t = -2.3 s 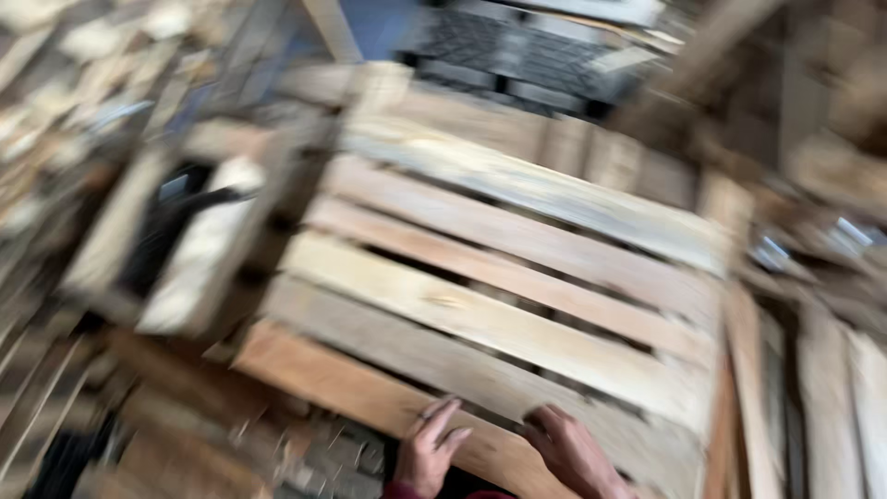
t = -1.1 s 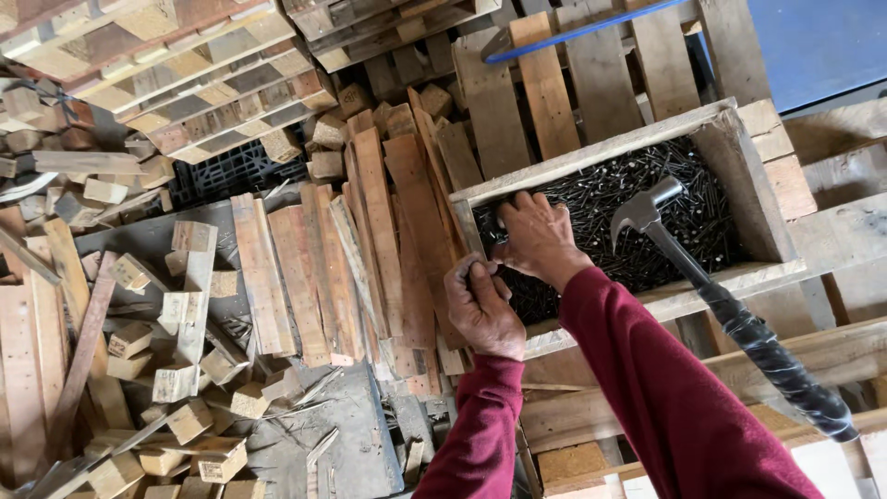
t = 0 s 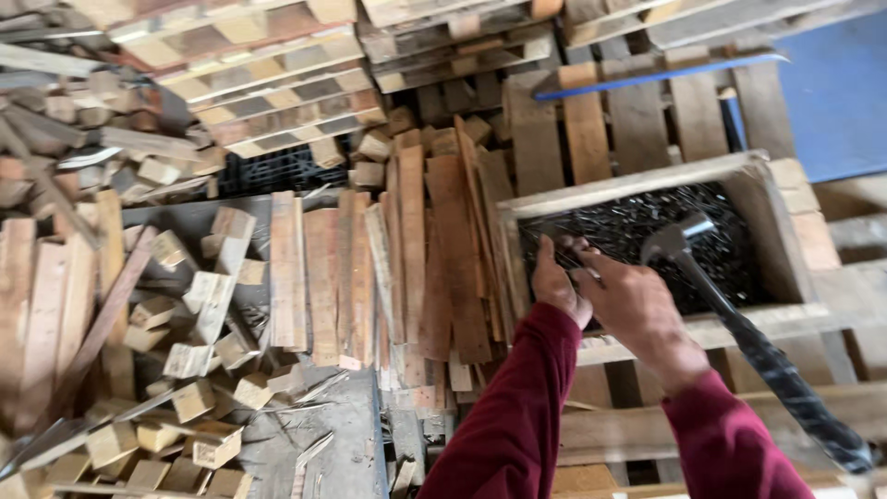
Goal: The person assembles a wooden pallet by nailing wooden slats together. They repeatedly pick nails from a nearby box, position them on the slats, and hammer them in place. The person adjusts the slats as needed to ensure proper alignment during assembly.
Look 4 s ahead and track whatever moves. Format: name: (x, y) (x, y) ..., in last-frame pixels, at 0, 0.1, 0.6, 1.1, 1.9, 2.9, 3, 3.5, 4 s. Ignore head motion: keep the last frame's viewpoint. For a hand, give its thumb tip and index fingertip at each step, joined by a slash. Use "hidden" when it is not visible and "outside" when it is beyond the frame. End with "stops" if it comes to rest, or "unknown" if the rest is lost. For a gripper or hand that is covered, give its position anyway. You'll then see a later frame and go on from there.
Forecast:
claw hammer with black taped handle: (748, 337) (748, 337) (748, 337) (748, 337) (748, 337) (703, 335) (734, 384) outside outside
handful of dark nails: (571, 263) (570, 265) (549, 267) (563, 274) (576, 284) (596, 432) (599, 471) outside outside
left hand: (536, 223)/(570, 229) (533, 218)/(559, 223) (534, 210)/(559, 209) (551, 217)/(573, 246) (549, 229)/(577, 251) (597, 402)/(610, 410) (603, 445)/(607, 447) outside outside
right hand: (587, 275)/(591, 262) (605, 246)/(602, 232) (581, 267)/(588, 268) (601, 248)/(595, 239) (593, 283)/(592, 287) (694, 389)/(733, 372) (698, 455)/(727, 429) outside outside

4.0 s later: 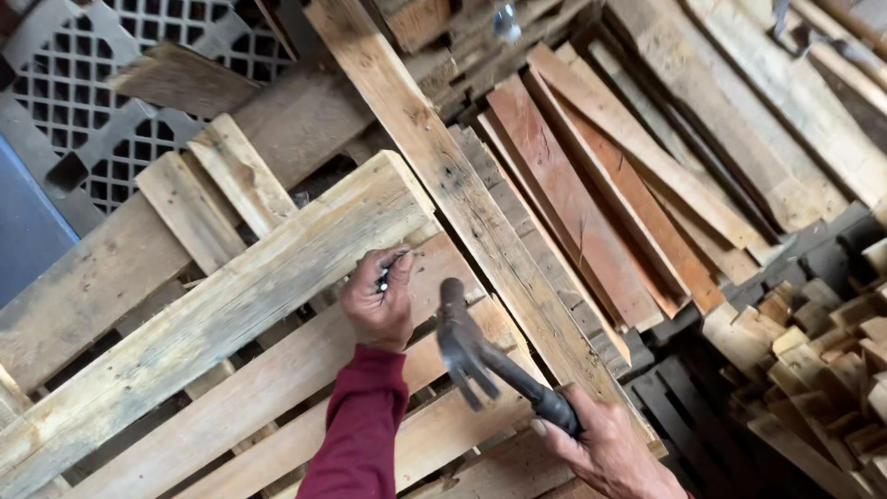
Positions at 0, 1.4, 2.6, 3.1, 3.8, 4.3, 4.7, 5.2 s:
claw hammer with black taped handle: (513, 374) (544, 343) outside outside (560, 288) (589, 306) (628, 307) (769, 246)
handful of dark nails: (384, 277) (411, 255) (379, 238) (376, 232) (375, 223) (447, 248) (441, 249) (373, 229)
left hand: (412, 254)/(407, 249) (436, 237)/(432, 232) (377, 209)/(367, 189) (373, 212)/(353, 189) (391, 200)/(393, 207) (474, 230)/(467, 221) (457, 231)/(443, 206) (374, 211)/(372, 210)
right hand: (543, 424)/(556, 409) (548, 383)/(539, 410) outside (765, 363)/(725, 370) (584, 337)/(584, 346) (607, 367)/(603, 367) (626, 349)/(608, 371) (755, 353)/(689, 323)

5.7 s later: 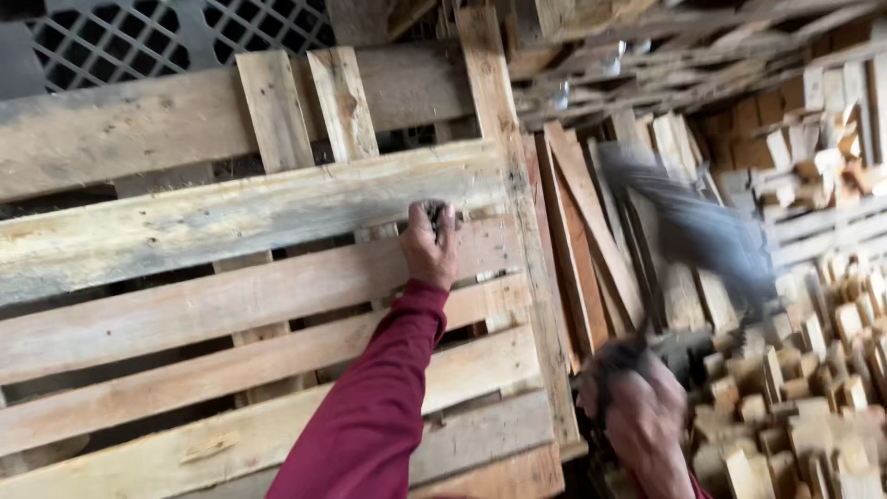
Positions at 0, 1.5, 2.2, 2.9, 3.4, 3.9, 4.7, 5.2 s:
claw hammer with black taped handle: (651, 298) (531, 382) (549, 361) (611, 380) (547, 389) (535, 374) outside outside
handful of dark nails: (438, 219) (475, 284) (488, 291) (479, 281) hidden hidden (437, 281) (440, 292)
left hand: (448, 205)/(442, 210) (485, 281)/(481, 279) (500, 289)/(504, 274) (494, 294)/(473, 275) (470, 329)/(451, 277) (473, 331)/(456, 281) (447, 274)/(439, 278) (449, 283)/(445, 278)
right hand: (607, 369)/(586, 363) (532, 420)/(524, 430) (557, 411)/(550, 424) (593, 437)/(571, 436) (545, 431)/(532, 446) (537, 423)/(528, 436) outside outside/(690, 487)

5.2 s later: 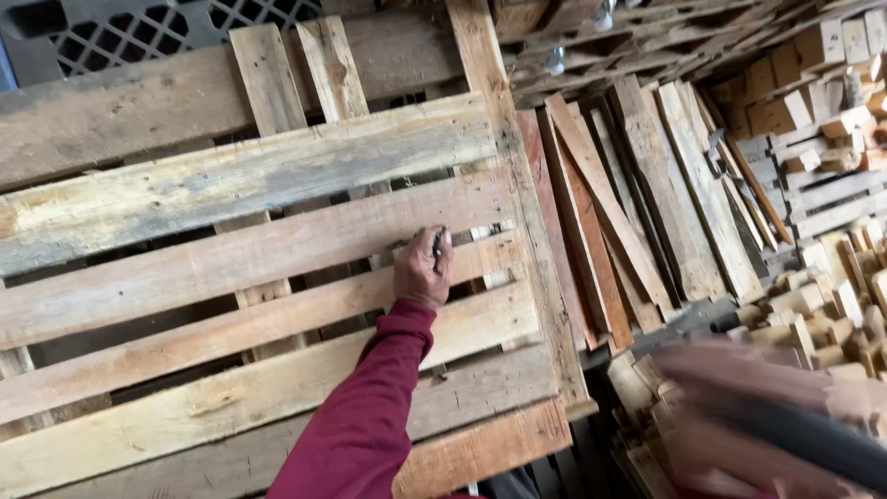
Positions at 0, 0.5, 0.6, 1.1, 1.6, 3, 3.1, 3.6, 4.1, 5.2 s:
claw hammer with black taped handle: (818, 437) (570, 314) (547, 309) (564, 321) (597, 304) (692, 219) (812, 367) (847, 377) (725, 367) (524, 399)
handful of dark nails: (438, 247) (439, 236) (460, 243) (481, 257) (427, 228) (426, 211) (427, 210) (431, 218) (424, 228) (452, 322)
left hand: (446, 237)/(443, 233) (463, 233)/(463, 236) (480, 243)/(478, 242) (493, 257)/(490, 247) (436, 214)/(434, 213) (428, 186)/(423, 181) (429, 191)/(424, 186) (437, 200)/(436, 196) (432, 205)/(433, 195) (451, 320)/(459, 319)
right hand: (761, 415)/(695, 405) (561, 349)/(552, 357) (547, 354)/(546, 370) (577, 379)/(565, 386) (601, 369)/(593, 376) (684, 312)/(652, 316) (742, 375)/(686, 355) (737, 351)/(706, 338) (614, 376)/(598, 355) (478, 449)/(486, 445)

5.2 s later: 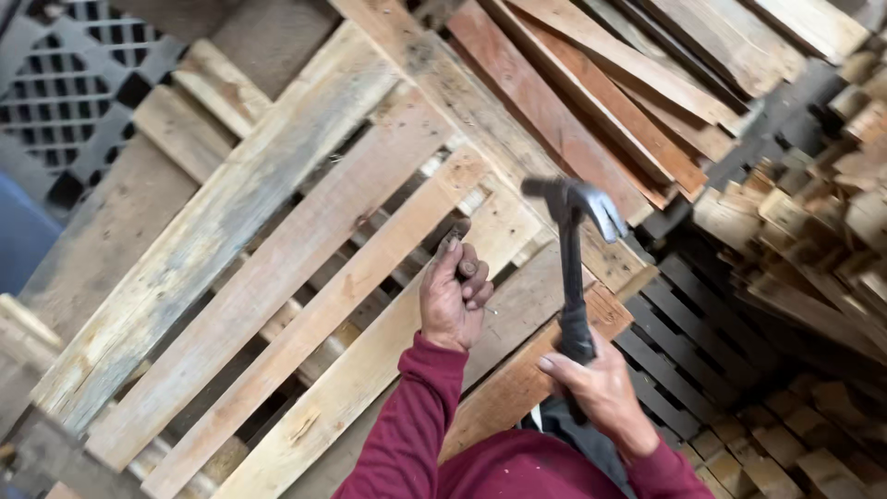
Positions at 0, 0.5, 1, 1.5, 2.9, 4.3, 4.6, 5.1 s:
claw hammer with black taped handle: (572, 284) (568, 276) (586, 249) (551, 188) (604, 185) (564, 228) (424, 195) (432, 185)
handful of dark nails: (455, 247) (501, 289) (508, 321) (380, 295) (445, 336) (467, 365) (460, 321) (455, 340)
grey-brown wooden slat: (485, 326) (485, 326) (485, 326) (485, 326) (485, 326) (485, 326) (485, 326) (419, 386)
left hand: (452, 245)/(460, 240) (486, 265)/(499, 273) (513, 318)/(523, 313) (401, 295)/(387, 302) (458, 334)/(450, 329) (463, 330)/(467, 342) (474, 319)/(476, 326) (475, 357)/(460, 326)
right hand: (544, 353)/(554, 345) (524, 339)/(538, 325) (534, 313)/(550, 301) (542, 246)/(564, 242) (596, 259)/(608, 237) (566, 282)/(593, 257) (467, 212)/(466, 172) (579, 268)/(576, 251)

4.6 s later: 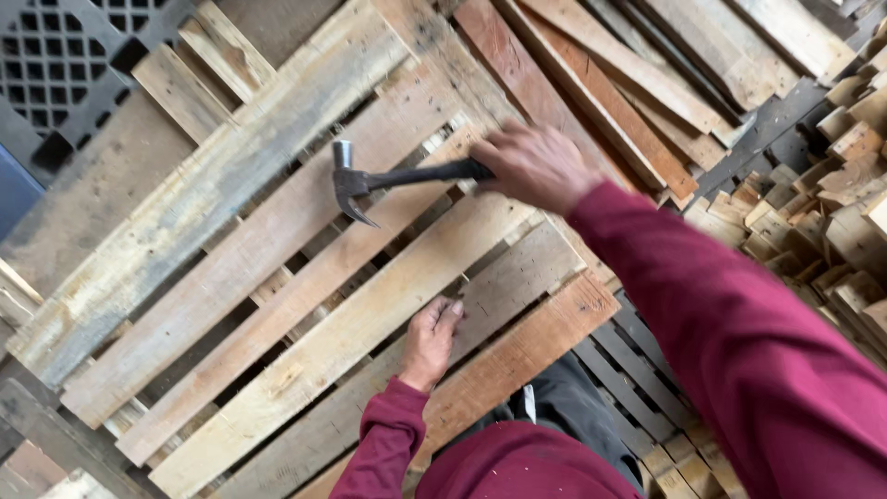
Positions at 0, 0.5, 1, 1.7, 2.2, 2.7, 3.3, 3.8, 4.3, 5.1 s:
handful of dark nails: (449, 305) (443, 323) (435, 343) hidden hidden hidden hidden hidden (371, 300) (422, 237)
pale yellow wooden slat: (340, 344) (340, 344) (340, 344) (340, 344) (340, 344) (352, 344) (355, 332) (358, 336) (349, 331) (350, 337)
grey-brown wooden slat: (388, 377) (402, 368) (394, 371) (401, 367) (404, 351) (394, 338) stops
left hand: (462, 304)/(464, 312) (461, 342)/(448, 311) (420, 310)/(434, 324) (476, 367)/(435, 311) (479, 350)/(440, 293) (425, 318)/(367, 273) (425, 314)/(377, 267) (426, 324)/(381, 274) (387, 284)/(388, 286) (432, 228)/(439, 235)
right hand: (463, 194)/(465, 155) (569, 259)/(567, 243) (565, 261)/(565, 250) (566, 268)/(564, 252) (566, 259)/(564, 249) (522, 202)/(525, 183) (516, 185)/(515, 180) (531, 204)/(531, 195) (537, 190)/(535, 185) (483, 157)/(470, 132)

